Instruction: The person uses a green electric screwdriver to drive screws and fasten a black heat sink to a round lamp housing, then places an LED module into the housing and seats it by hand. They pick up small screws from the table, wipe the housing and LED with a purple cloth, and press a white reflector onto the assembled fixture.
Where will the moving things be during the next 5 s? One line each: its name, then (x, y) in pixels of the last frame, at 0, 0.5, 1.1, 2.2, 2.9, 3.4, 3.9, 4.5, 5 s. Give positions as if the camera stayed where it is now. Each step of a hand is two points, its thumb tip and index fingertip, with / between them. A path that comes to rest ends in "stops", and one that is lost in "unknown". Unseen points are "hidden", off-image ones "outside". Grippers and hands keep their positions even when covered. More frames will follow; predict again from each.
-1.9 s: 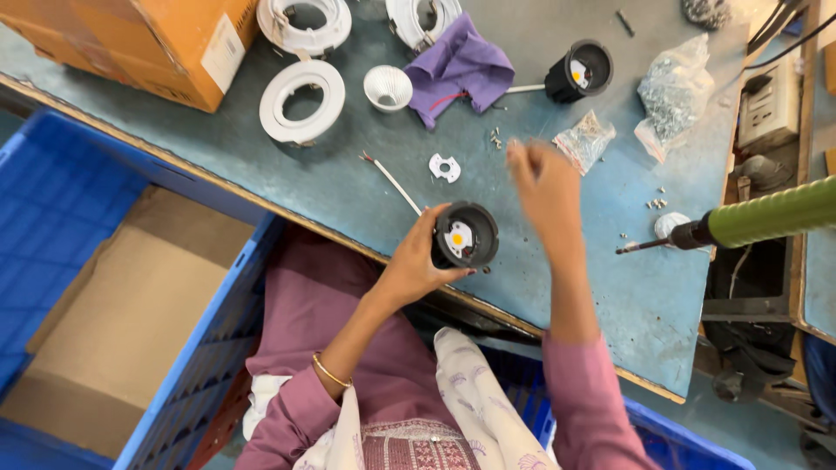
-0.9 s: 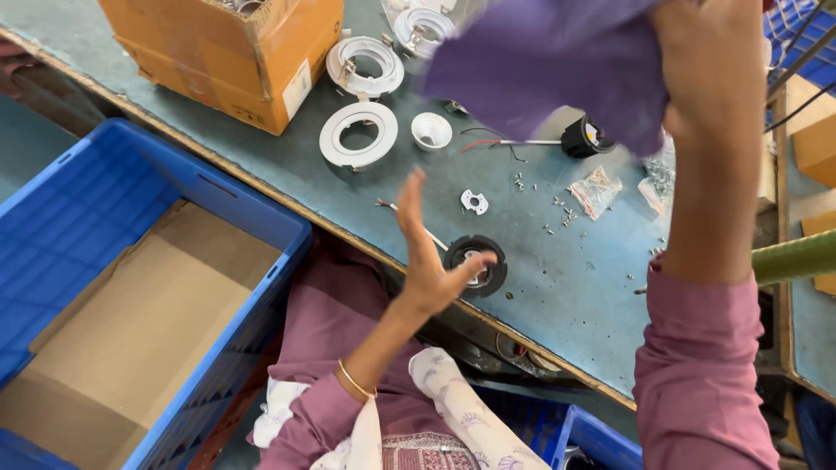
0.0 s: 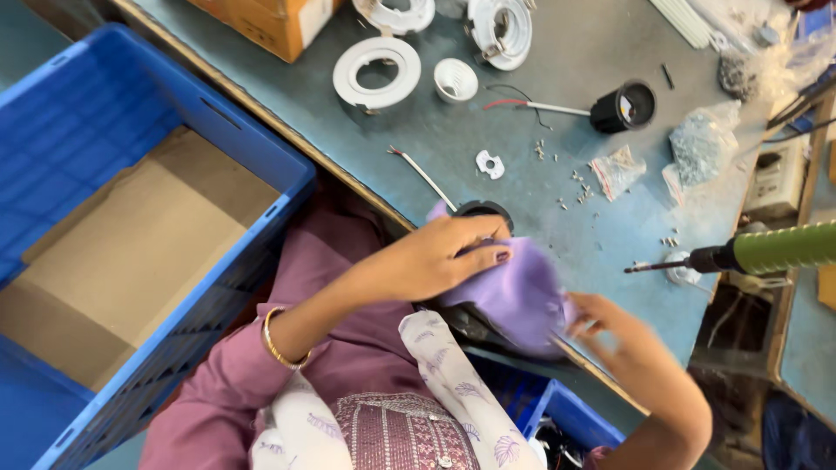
black round lamp housing with LED and white cable: (483, 215) (483, 215) (484, 232) (509, 263) stops
purple cloth: (512, 290) (462, 340) (540, 334) (501, 303) (571, 278) (548, 278) (551, 290) (552, 308) (548, 324)
left hand: (509, 257)/(500, 254) (499, 310)/(492, 280) (481, 276)/(473, 198) (491, 294)/(507, 237) (481, 293)/(510, 237) (484, 293)/(513, 233) (476, 295)/(508, 235) (483, 292)/(509, 235) (485, 296)/(509, 238)
right hand: (584, 344)/(566, 296) (522, 356)/(510, 346) (551, 310)/(554, 317) (499, 291)/(503, 283) (518, 297)/(504, 278) (527, 289)/(541, 286) (512, 272)/(513, 259) (584, 293)/(581, 295) (580, 340)/(569, 320)

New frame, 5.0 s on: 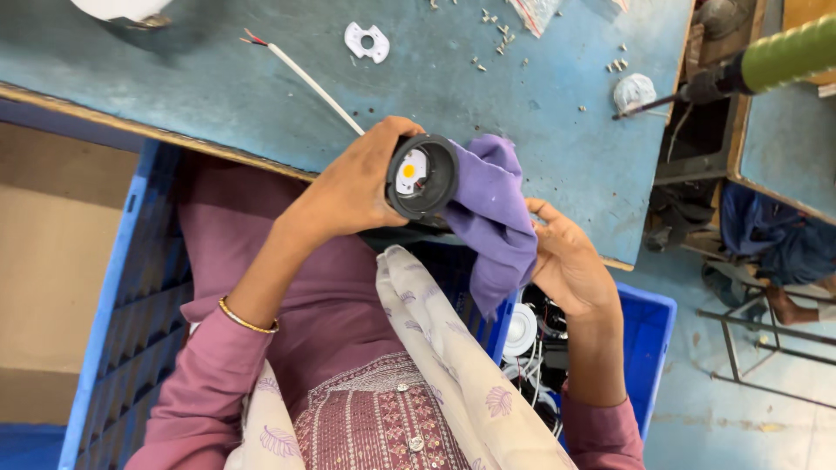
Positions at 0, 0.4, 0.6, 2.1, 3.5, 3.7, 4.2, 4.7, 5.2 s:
black round lamp housing with LED and white cable: (422, 176) (416, 179) (414, 180) (424, 182) (410, 184) (398, 182) (413, 179) (397, 178) (390, 179)
purple cloth: (494, 219) (492, 245) (497, 246) (440, 220) (424, 209) (406, 227) (421, 208) (415, 197) (401, 220)
left hand: (417, 212)/(419, 134) (407, 212)/(413, 136) (412, 213)/(413, 135) (410, 210)/(428, 143) (410, 206)/(394, 146) (379, 226)/(384, 117) (411, 201)/(425, 135) (404, 188)/(381, 134) (375, 219)/(401, 143)
right hand: (533, 223)/(518, 203) (535, 262)/(520, 248) (537, 283)/(531, 267) (444, 211)/(423, 190) (421, 215)/(409, 186) (416, 215)/(400, 183) (426, 209)/(409, 178) (408, 207)/(398, 172) (414, 205)/(396, 176)

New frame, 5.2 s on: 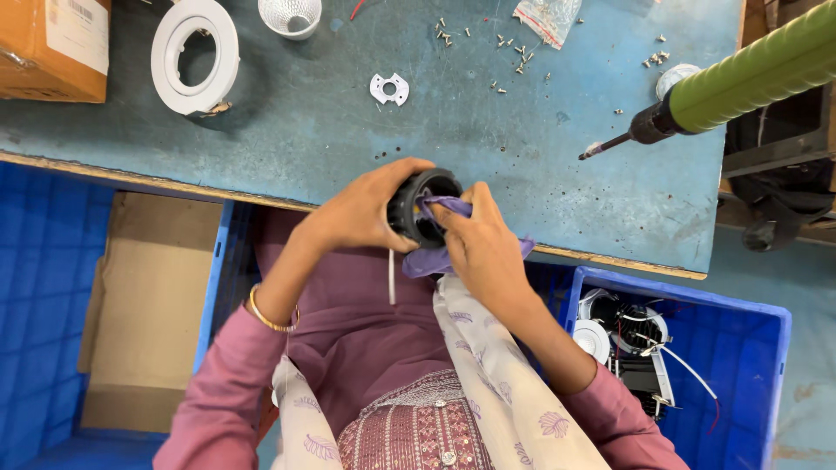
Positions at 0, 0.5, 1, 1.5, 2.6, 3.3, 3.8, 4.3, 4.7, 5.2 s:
black round lamp housing with LED and white cable: (425, 208) (410, 241) (407, 233) (407, 232) (407, 199) (402, 201) (401, 226) (405, 230) (398, 222) (398, 221)
purple cloth: (438, 245) (427, 272) (461, 250) (484, 233) (442, 207) (487, 196) (475, 214) (475, 244) (468, 231) (492, 223)
left hand: (414, 246)/(432, 173) (418, 256)/(396, 203) (422, 258)/(391, 195) (421, 257)/(394, 194) (421, 199)/(370, 183) (407, 243)/(417, 161) (410, 249)/(397, 187) (411, 245)/(394, 192) (411, 250)/(384, 185) (411, 248)/(388, 183)
right hand: (448, 230)/(429, 205) (429, 260)/(418, 236) (457, 238)/(463, 229) (424, 251)/(407, 230) (429, 237)/(407, 204) (433, 223)/(405, 205) (423, 246)/(399, 222) (419, 250)/(404, 226) (478, 213)/(483, 223) (415, 234)/(394, 209)

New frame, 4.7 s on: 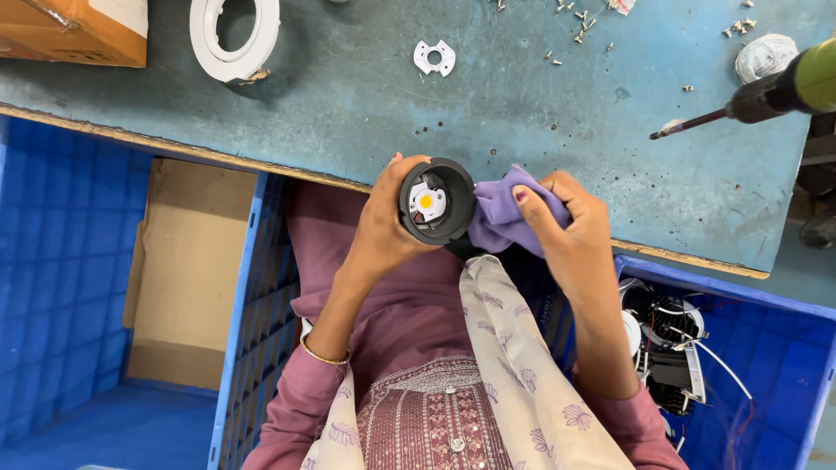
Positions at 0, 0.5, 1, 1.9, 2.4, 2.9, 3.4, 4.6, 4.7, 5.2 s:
black round lamp housing with LED and white cable: (436, 201) (437, 200) (439, 203) (441, 196) (449, 189) (465, 179) (471, 183) (475, 181) stops
purple cloth: (509, 214) (538, 207) (521, 210) (526, 199) (492, 198) (513, 170) (514, 180) (516, 190) stops
left hand: (447, 231)/(424, 162) (448, 229)/(429, 159) (448, 227)/(430, 161) (451, 225)/(430, 156) (457, 221)/(435, 151) (481, 200)/(438, 147) (485, 203)/(444, 151) (491, 206)/(444, 150) stops
right hand: (522, 195)/(527, 206) (454, 215)/(434, 188) (466, 245)/(439, 210) (463, 217)/(441, 181) (481, 208)/(467, 192) (494, 185)/(516, 160) (483, 174)/(515, 139) (484, 184)/(508, 127) (486, 183)/(512, 128) (491, 186)/(515, 131)

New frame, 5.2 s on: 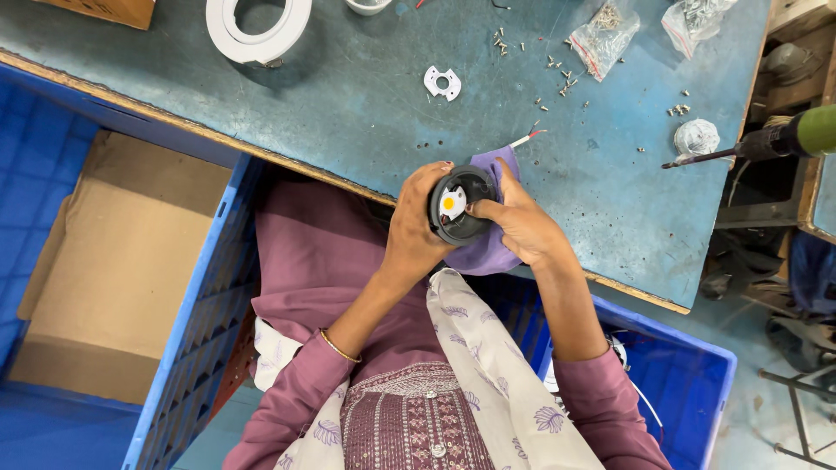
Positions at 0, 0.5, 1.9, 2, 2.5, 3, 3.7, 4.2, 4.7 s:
purple cloth: (494, 219) (491, 223) (488, 225) (486, 226) (487, 224) (492, 206) (495, 207) (494, 200) (492, 197)
right hand: (472, 209)/(494, 164) (472, 209)/(488, 159) (470, 207)/(467, 174) (469, 204)/(466, 175) (472, 197)/(466, 173) (463, 216)/(478, 169) (463, 217)/(481, 165) (470, 209)/(496, 168) (465, 188)/(487, 188)

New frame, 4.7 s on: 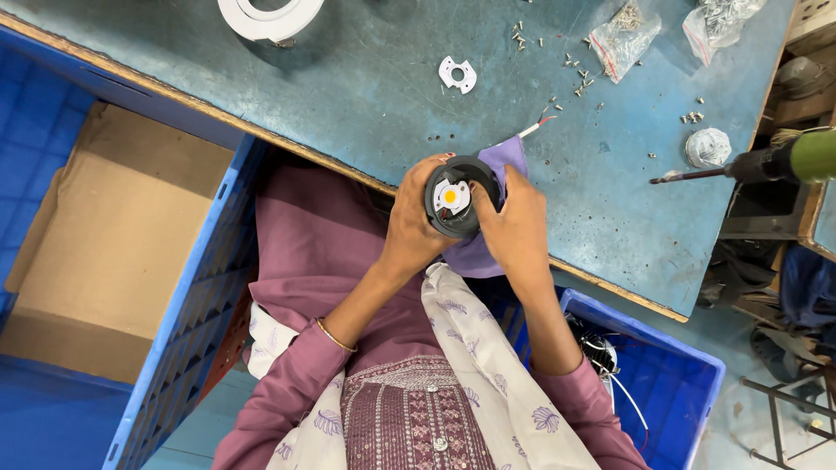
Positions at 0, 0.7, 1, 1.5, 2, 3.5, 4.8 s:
black round lamp housing with LED and white cable: (461, 197) (463, 198) (457, 198) (459, 195) (461, 195) (439, 177) (430, 177)
purple cloth: (499, 196) (500, 198) (498, 193) (498, 194) (503, 216) outside outside
white cone reflector: hidden hidden hidden hidden outside outside (443, 173)
left hand: (468, 217)/(442, 161) (472, 220)/(445, 165) (471, 221)/(440, 162) (469, 222)/(438, 162) (475, 221)/(442, 160) (436, 211)/(430, 140) (433, 213)/(421, 135)
right hand: (473, 185)/(494, 186) (472, 184)/(496, 186) (468, 182)/(492, 189) (468, 178)/(482, 177) (501, 179)/(503, 194) outside (421, 212)/(435, 140)

